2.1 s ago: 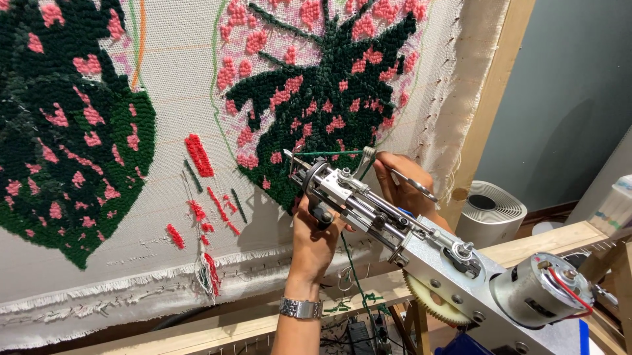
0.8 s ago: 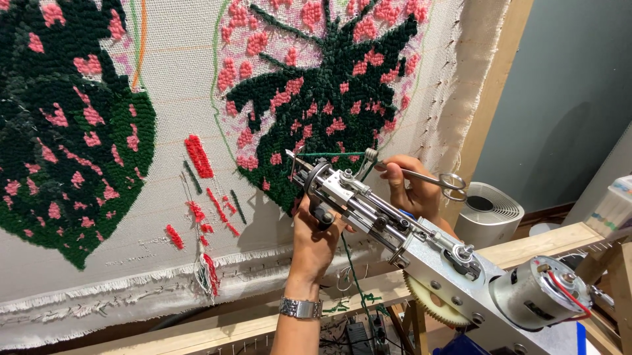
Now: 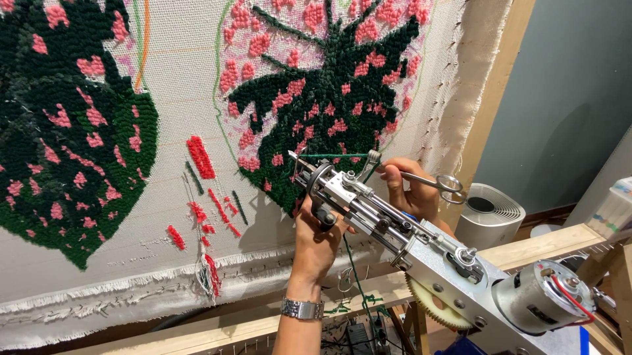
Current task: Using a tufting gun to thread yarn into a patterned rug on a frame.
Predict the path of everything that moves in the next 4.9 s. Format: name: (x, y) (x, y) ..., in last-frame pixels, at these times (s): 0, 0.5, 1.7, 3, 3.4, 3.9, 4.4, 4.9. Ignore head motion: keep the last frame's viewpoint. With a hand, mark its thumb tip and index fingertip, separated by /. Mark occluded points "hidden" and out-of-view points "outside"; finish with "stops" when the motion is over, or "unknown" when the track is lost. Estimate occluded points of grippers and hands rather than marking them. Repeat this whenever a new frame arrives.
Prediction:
silver and blue tufting gun: (436, 261) (438, 261) (436, 263) (437, 265) (437, 265) (438, 266) (436, 268) (422, 276)
small metal scissors: (427, 180) (416, 177) (431, 175) (425, 171) (422, 174) (430, 174) (439, 172) (387, 172)
left hand: (349, 211)/(338, 189) (349, 212)/(340, 191) (348, 214)/(337, 191) (349, 212)/(340, 190) (348, 214)/(334, 188) (345, 216)/(332, 193) (345, 216)/(334, 199) (330, 213)/(328, 196)
right hand: (390, 171)/(387, 165) (384, 165)/(384, 159) (394, 166)/(390, 161) (389, 162)/(387, 159) (386, 164)/(384, 160) (392, 164)/(390, 160) (397, 163)/(392, 160) (375, 179)/(377, 177)

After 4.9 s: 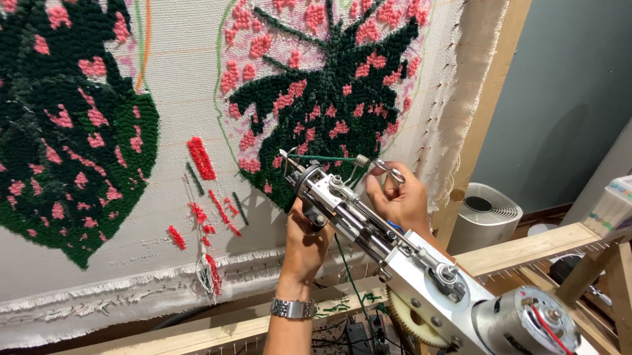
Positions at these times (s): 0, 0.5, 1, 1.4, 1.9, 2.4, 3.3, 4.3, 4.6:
silver and blue tufting gun: (423, 272) (417, 268) (428, 260) (448, 225) (486, 209) (545, 192) (572, 194) (559, 191) (556, 189)
small metal scissors: (387, 170) (396, 170) (405, 239) (409, 273) (417, 275) stops
green yarn strand: (326, 158) (318, 155) (320, 147) (316, 134) (346, 132) (390, 132) (427, 139) stops
left hand: (332, 211)/(330, 194) (325, 213)/(322, 195) (336, 211)/(329, 191) (335, 202)/(324, 188) (368, 200)/(365, 191) (424, 219)/(430, 211) (453, 234)/(453, 233) (471, 222)/(436, 212) (467, 216)/(434, 213)
right hand: (375, 177)/(377, 175) (378, 179)/(380, 179) (423, 237)/(422, 232) (425, 269)/(418, 254) (581, 304)/(512, 244) (583, 247)/(561, 249) (610, 249)/(584, 251) (597, 250)/(582, 250) (594, 250)/(587, 253)

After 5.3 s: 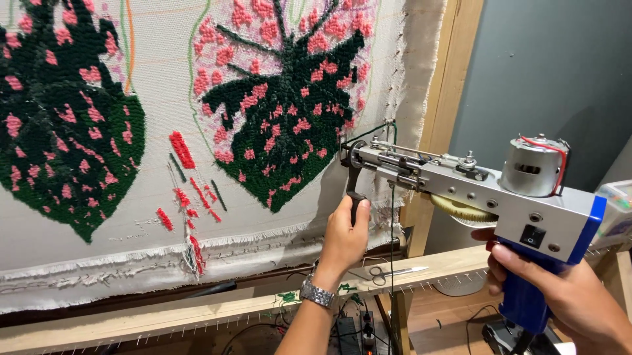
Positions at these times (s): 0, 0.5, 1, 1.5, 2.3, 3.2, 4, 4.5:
silver and blue tufting gun: (474, 189) (468, 183) (469, 177) (471, 175) (474, 173) (501, 176) (500, 174) (520, 174)
green yarn strand: (367, 132) (365, 132) (371, 122) (372, 118) (373, 117) (384, 123) (387, 92) (405, 94)
left hand: (365, 201)/(364, 209) (363, 200)/(361, 209) (364, 193)/(359, 205) (364, 189)/(361, 199) (364, 188)/(363, 197) (391, 195)/(386, 197) (326, 141)/(319, 134) (332, 141)/(328, 129)
right hand: (496, 248)/(495, 245) (497, 238)/(494, 240) (501, 231)/(491, 234) (502, 230)/(486, 228) (503, 230)/(489, 227) (552, 235)/(522, 226) (531, 238)/(495, 222) (553, 240)/(519, 222)

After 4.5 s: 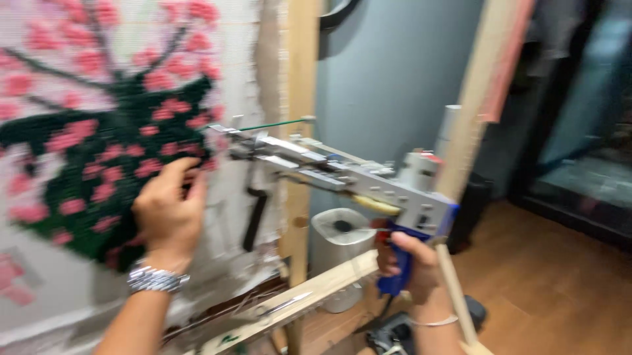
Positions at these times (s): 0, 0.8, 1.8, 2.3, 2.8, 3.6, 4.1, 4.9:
silver and blue tufting gun: (370, 187) (379, 193) (363, 202) (364, 203) (304, 176) (256, 173) (250, 168) (348, 206)
green yarn strand: (272, 124) (272, 144) (251, 177) (238, 187) (165, 175) (125, 180) (64, 188) (235, 186)
left hand: (201, 174)/(194, 161) (207, 172)/(196, 148) (277, 252)/(286, 224) (280, 252)/(294, 245) (210, 240)/(226, 236) (157, 240)/(182, 232) (147, 241)/(174, 229) (277, 259)/(282, 260)
right hand: (398, 237)/(376, 227) (413, 236)/(386, 229) (407, 238)/(379, 234) (403, 262)/(351, 241) (358, 225)/(341, 212) (400, 57)/(388, 58) (371, 230)/(344, 211) (391, 236)/(371, 239)

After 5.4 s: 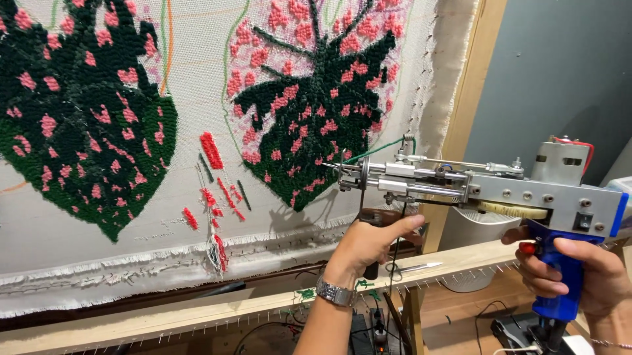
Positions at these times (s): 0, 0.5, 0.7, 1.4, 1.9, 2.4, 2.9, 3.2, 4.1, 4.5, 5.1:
silver and blue tufting gun: (499, 192) (510, 192) (510, 193) (511, 190) (530, 180) (523, 178) (514, 176) (494, 174) (486, 166) (489, 162) (542, 163)
green yarn strand: (375, 150) (388, 152) (388, 152) (380, 149) (410, 134) (407, 134) (403, 132) (396, 127) (398, 111) (398, 105) (419, 106)
left hand: (419, 220)/(421, 229) (425, 222)/(429, 226) (421, 221)/(429, 222) (423, 215)/(429, 224) (437, 213)/(427, 223) (431, 209)/(420, 218) (418, 202)/(417, 211) (403, 195)/(405, 202) (396, 181)/(397, 178) (394, 174)/(396, 177) (443, 185)/(451, 179)
right hand: (561, 242)/(516, 245) (561, 242)/(520, 243) (563, 242)/(523, 246) (565, 241)/(522, 240) (580, 238)/(547, 233) (573, 236)/(541, 233) (562, 235)/(544, 235) (534, 233)/(517, 228) (518, 224)/(506, 222) (518, 219)/(504, 217) (587, 232)/(546, 217)

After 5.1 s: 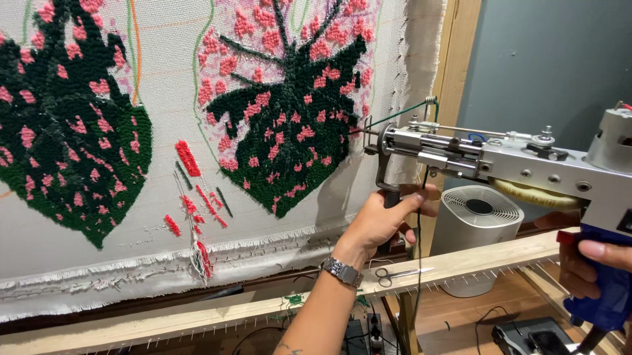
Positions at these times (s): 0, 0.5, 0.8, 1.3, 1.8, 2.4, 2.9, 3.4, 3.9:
silver and blue tufting gun: (528, 170) (549, 166) (551, 166) (529, 175) (521, 179) (510, 180) (500, 179) (498, 182) (495, 180)
green yarn strand: (400, 112) (413, 103) (416, 103) (398, 123) (391, 136) (390, 136) (387, 134) stops
left hand: (421, 195)/(430, 188) (432, 205)/(439, 210) (365, 151)/(380, 164) (386, 200)/(394, 182) (429, 209)/(436, 212) (428, 220)/(428, 225) (424, 207)/(421, 206) (422, 207)/(422, 201) (418, 204)/(417, 200)
right hand: (583, 242)/(540, 225) (601, 237)/(547, 216) (607, 238)/(555, 224) (596, 248)/(547, 225) (577, 248)/(541, 230) (568, 247)/(534, 233) (552, 243)/(528, 230) (546, 250)/(527, 230) (539, 246)/(522, 225)

